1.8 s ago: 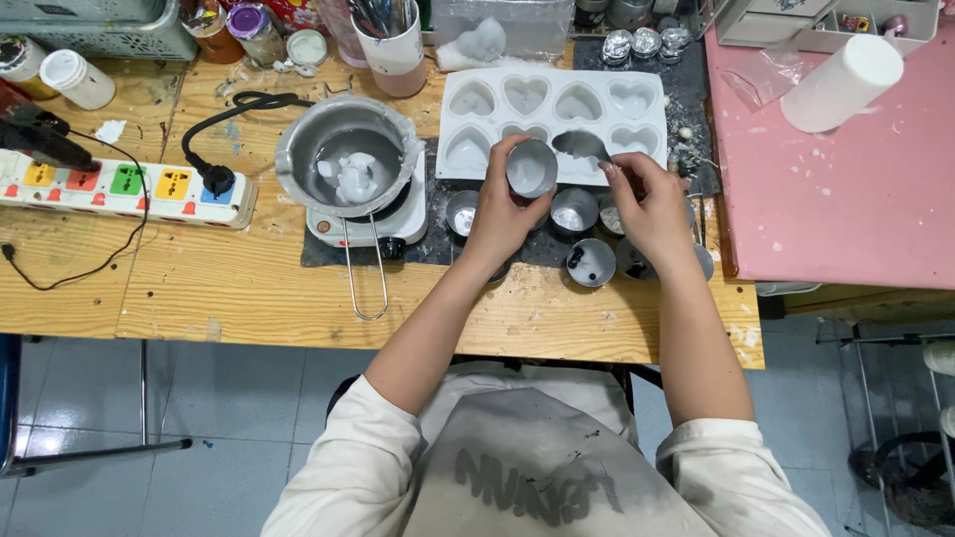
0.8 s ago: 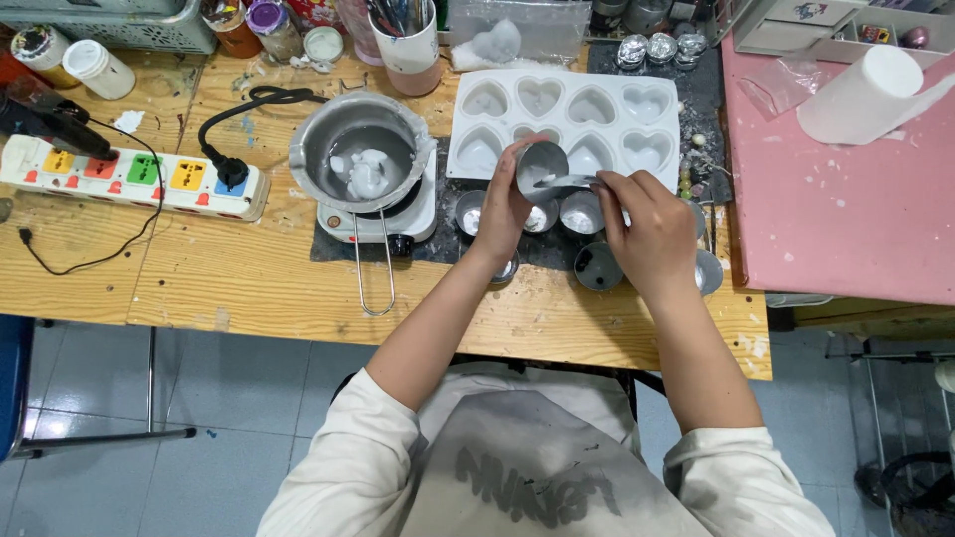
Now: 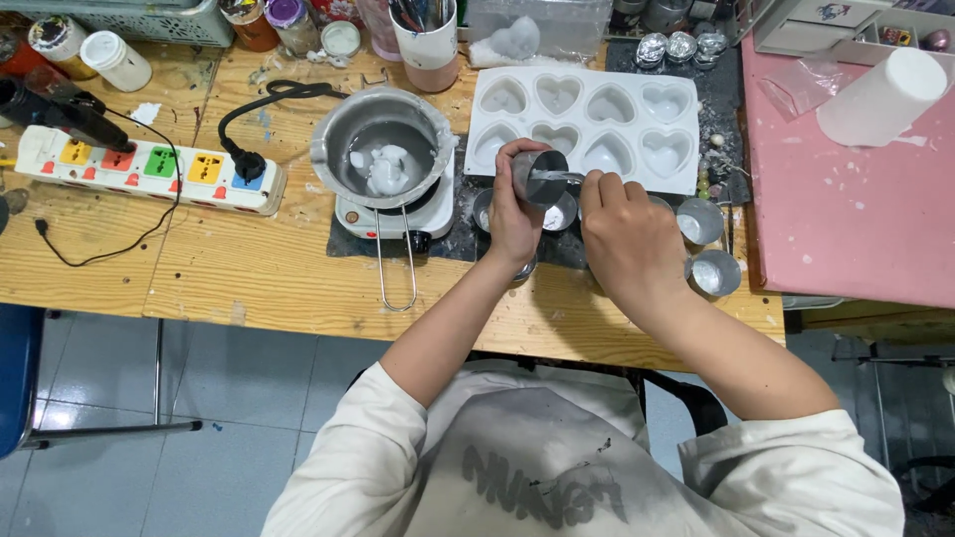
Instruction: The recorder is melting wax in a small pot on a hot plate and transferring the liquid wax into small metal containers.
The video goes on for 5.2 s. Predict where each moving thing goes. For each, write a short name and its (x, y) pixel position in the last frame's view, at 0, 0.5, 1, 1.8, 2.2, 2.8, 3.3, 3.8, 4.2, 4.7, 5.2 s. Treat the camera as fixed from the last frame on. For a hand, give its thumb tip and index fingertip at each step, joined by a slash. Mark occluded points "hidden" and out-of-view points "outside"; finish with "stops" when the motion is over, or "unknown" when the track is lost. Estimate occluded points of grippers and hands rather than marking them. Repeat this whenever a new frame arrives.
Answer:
small metal cup: (540, 178) (536, 188) (536, 182) (536, 187) (554, 201) (577, 203) (557, 186) (551, 180) (542, 174) (545, 187) (543, 186)
metal spoon: (570, 178) (558, 192) (560, 175) (554, 187) (580, 215) (602, 214) (578, 178) (574, 181) (569, 175) (569, 189) (563, 189)
left hand: (496, 159)/(534, 148) (496, 153)/(539, 157) (489, 159)/(532, 152) (494, 157)/(533, 157) (515, 163)/(554, 169) (545, 161)/(584, 176) (520, 154)/(564, 159) (507, 151)/(551, 152) (497, 158)/(541, 146) (503, 161)/(543, 159) (500, 155)/(545, 158)
right hand: (605, 212)/(603, 183) (595, 229)/(590, 212) (600, 202)/(598, 192) (588, 224)/(586, 210) (589, 218)/(605, 229) (613, 216)/(619, 216) (612, 204)/(609, 201) (611, 212)/(604, 194) (603, 203)/(597, 176) (608, 221)/(605, 186) (587, 210)/(596, 210)

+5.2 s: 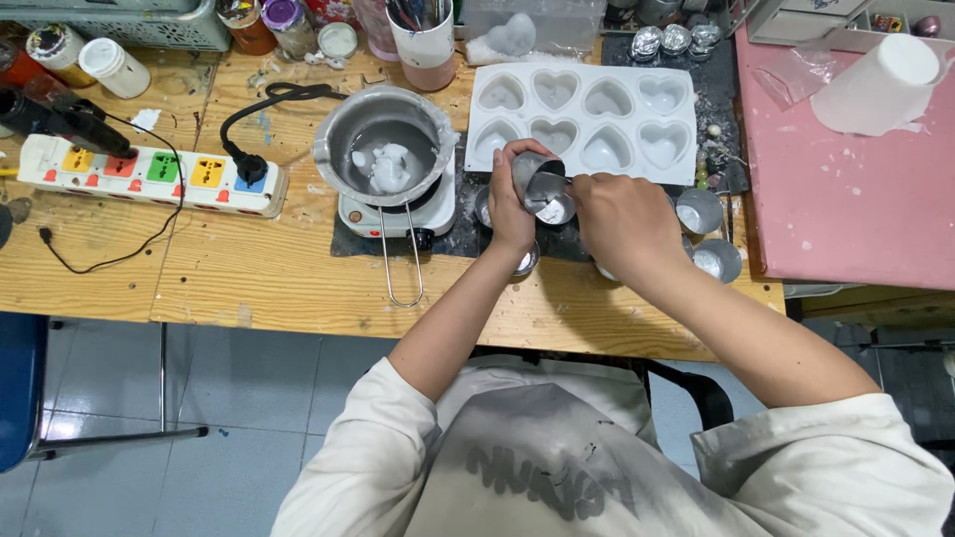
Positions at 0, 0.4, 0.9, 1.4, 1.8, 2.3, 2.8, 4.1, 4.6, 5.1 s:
small metal cup: (539, 180) (531, 170) (533, 166) (535, 162) (536, 161) (542, 169) (538, 174) (537, 182) (523, 171) (530, 169)
metal spoon: (558, 182) (552, 178) (431, 121) (534, 117) (558, 157) (547, 169) (549, 172) (552, 174) (529, 172) (552, 155)
left hand: (495, 151)/(540, 153) (483, 155)/(522, 143) (520, 162)/(515, 136) (498, 146)/(540, 136) (493, 147)/(531, 133) (499, 152)/(537, 139) (496, 158)/(532, 143) (509, 166)/(534, 157) (479, 152)/(522, 149) (481, 152)/(524, 139)
right hand: (582, 203)/(591, 203) (562, 185)/(565, 195) (463, 127)/(461, 115) (534, 120)/(549, 110) (571, 163)/(596, 165) (557, 182)/(579, 173) (580, 181)/(578, 161) (578, 188)/(579, 181) (567, 187)/(563, 180) (597, 176)/(598, 169)

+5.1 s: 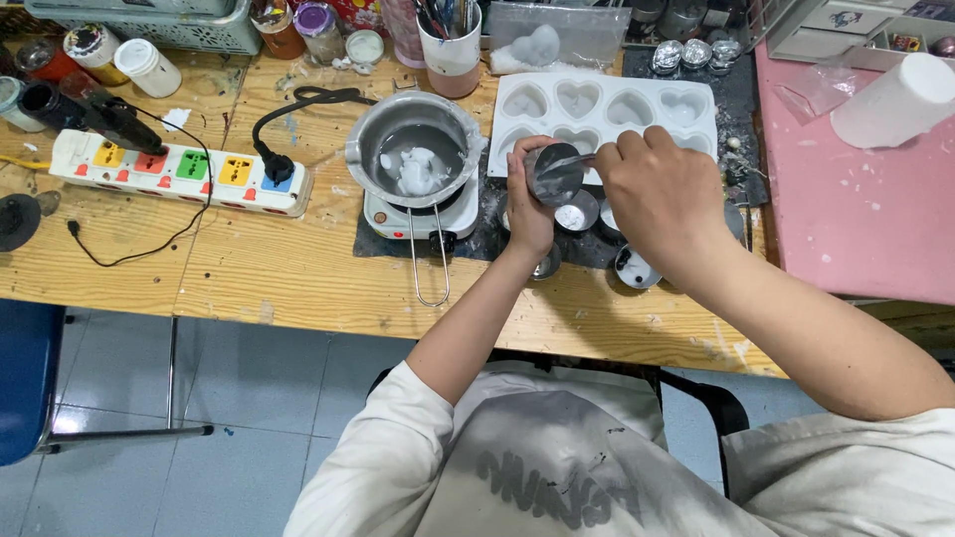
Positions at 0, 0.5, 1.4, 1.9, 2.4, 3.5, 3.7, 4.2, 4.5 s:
small metal cup: (554, 173) (564, 169) (605, 234) (616, 205) (601, 185) (563, 193) (567, 190) (562, 183) (573, 186)
metal spoon: (579, 160) (608, 160) (658, 209) (634, 205) (632, 181) (583, 180) (587, 183) (594, 172) (598, 181)
left hand: (506, 154)/(549, 143) (521, 151)/(560, 140) (587, 263)/(614, 205) (612, 242)/(636, 172) (573, 152)/(608, 155) (528, 161)/(561, 169) (544, 150)/(569, 172) (536, 144)/(568, 164) (551, 153)/(582, 170)
right hand: (623, 182)/(625, 175) (627, 167)/(649, 163) (677, 215)/(684, 199) (644, 218)/(660, 205) (679, 202)/(676, 189) (614, 205)/(612, 199) (616, 207)/(614, 197) (607, 181)/(620, 185) (639, 199)/(634, 177)

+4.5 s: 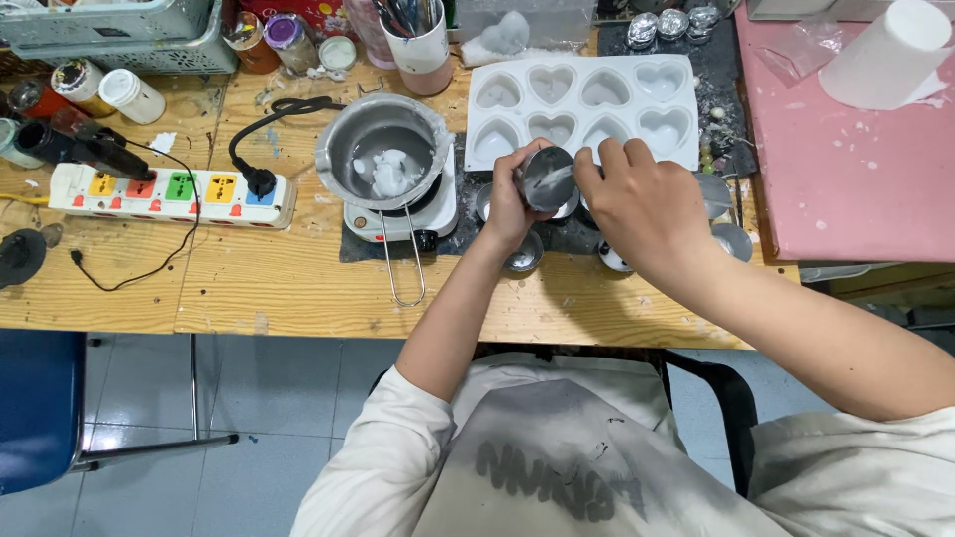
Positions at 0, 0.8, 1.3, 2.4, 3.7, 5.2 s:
small metal cup: (546, 179) (541, 187) (544, 189) (521, 165) (544, 171) (551, 171)
metal spoon: (564, 173) (551, 181) (552, 184) (533, 161) (421, 132) (420, 120)
left hand: (520, 148)/(554, 162) (512, 159)/(539, 164) (519, 156)/(543, 169) (483, 151)/(512, 154) (502, 148)/(528, 159) (518, 144)/(534, 172)
right hand: (607, 188)/(599, 166) (588, 207)/(585, 197) (589, 208)/(584, 198) (526, 164)/(559, 179) (426, 149)/(436, 142) (429, 131)/(427, 126)

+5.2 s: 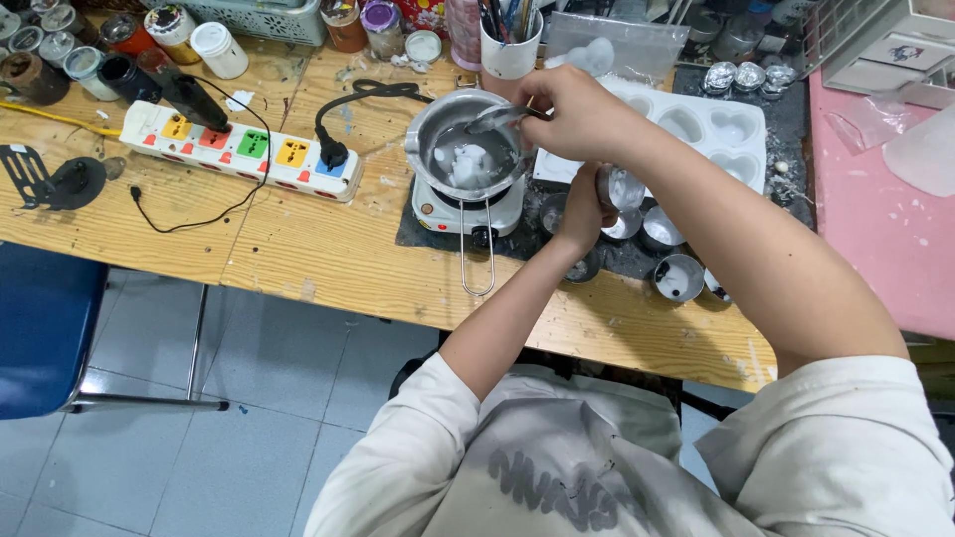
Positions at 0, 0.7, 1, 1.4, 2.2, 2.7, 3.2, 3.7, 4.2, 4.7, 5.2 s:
small metal cup: (621, 188) (606, 182) (618, 196) (616, 198) (625, 198) (603, 183) (613, 192) (604, 178) (613, 180) (607, 190) (618, 195)
metal spoon: (515, 113) (653, 171) (639, 189) (629, 198) (639, 198) (594, 141) (508, 125) (639, 139) (652, 170) (631, 177) (638, 182)
left hand: (593, 156)/(603, 186) (577, 147)/(621, 163) (610, 161)/(642, 176) (611, 158)/(623, 188) (610, 179)/(628, 174) (567, 165)/(602, 172) (582, 163)/(607, 174) (568, 150)/(616, 150) (582, 150)/(619, 172) (583, 157)/(621, 174) (594, 165)/(624, 177)
right hand: (522, 125)/(519, 121) (661, 182)/(668, 165) (682, 193)/(677, 172) (672, 206)/(673, 198) (636, 210)/(645, 216) (592, 141)/(609, 164) (518, 143)/(523, 109) (646, 146)/(658, 135) (701, 193)/(698, 166) (681, 201)/(686, 185) (681, 223)/(684, 208)

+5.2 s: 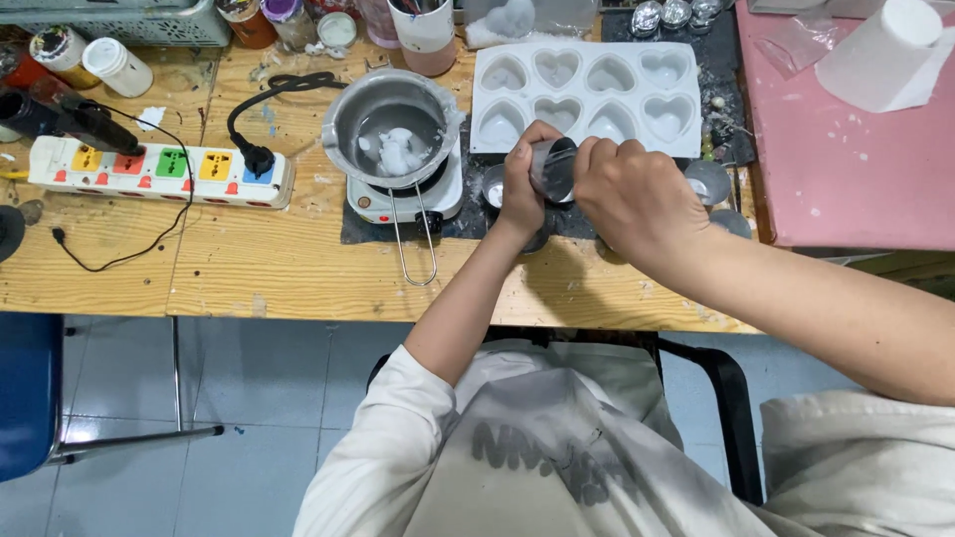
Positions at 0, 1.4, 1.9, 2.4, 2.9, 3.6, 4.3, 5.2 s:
small metal cup: (554, 170) (522, 150) (539, 169) (543, 156) (553, 164) (553, 162) (552, 166) (548, 156)
metal spoon: (566, 155) (512, 121) (434, 93) (494, 87) (567, 142) (556, 155) (558, 158) (554, 124)
left hand: (523, 143)/(557, 151) (485, 143)/(534, 160) (499, 136)/(543, 164) (510, 131)/(552, 153) (519, 127)/(570, 137) (520, 129)/(557, 160) (520, 139)/(560, 156) (507, 142)/(539, 127)
right hand: (614, 191)/(615, 175) (522, 122)/(552, 138) (412, 143)/(481, 94) (486, 100)/(530, 88) (621, 147)/(611, 127) (600, 164)/(596, 148) (592, 180)/(587, 170) (547, 131)/(564, 168)

